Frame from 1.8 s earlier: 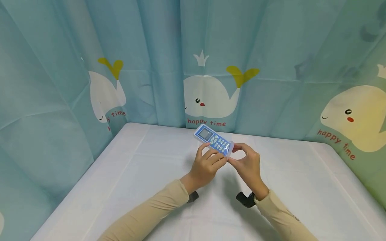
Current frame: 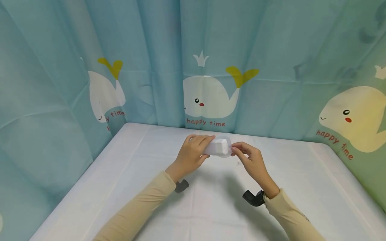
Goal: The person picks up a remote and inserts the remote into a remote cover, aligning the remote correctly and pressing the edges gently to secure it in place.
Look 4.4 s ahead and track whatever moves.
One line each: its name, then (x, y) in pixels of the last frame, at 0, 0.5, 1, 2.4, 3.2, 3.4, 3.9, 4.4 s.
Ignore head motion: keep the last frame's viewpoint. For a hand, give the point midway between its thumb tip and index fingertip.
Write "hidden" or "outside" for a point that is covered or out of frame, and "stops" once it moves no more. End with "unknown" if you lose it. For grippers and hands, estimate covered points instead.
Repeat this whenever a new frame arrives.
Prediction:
white and blue remote in a clear cover: (212, 146) (213, 152) (214, 158) (210, 164) (212, 160) (213, 158) (220, 154) (222, 155)
left hand: (212, 147) (213, 152) (214, 159) (210, 166) (212, 161) (213, 159) (200, 149) (200, 150)
right hand: (231, 149) (234, 156) (234, 168) (234, 171) (224, 161) (224, 160) (233, 158) (233, 159)

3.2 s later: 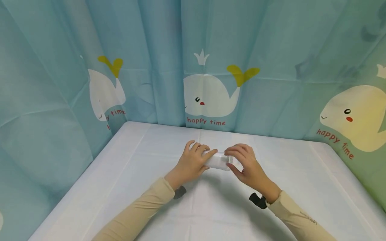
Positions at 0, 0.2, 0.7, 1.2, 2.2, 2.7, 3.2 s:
white and blue remote in a clear cover: (212, 159) (214, 157) (221, 153) (222, 154) (222, 154) (224, 156) (221, 158)
left hand: (213, 160) (213, 158) (200, 148) (201, 149) (207, 152) (211, 155) (207, 157)
right hand: (224, 161) (225, 159) (233, 157) (233, 158) (233, 157) (235, 160) (230, 161)

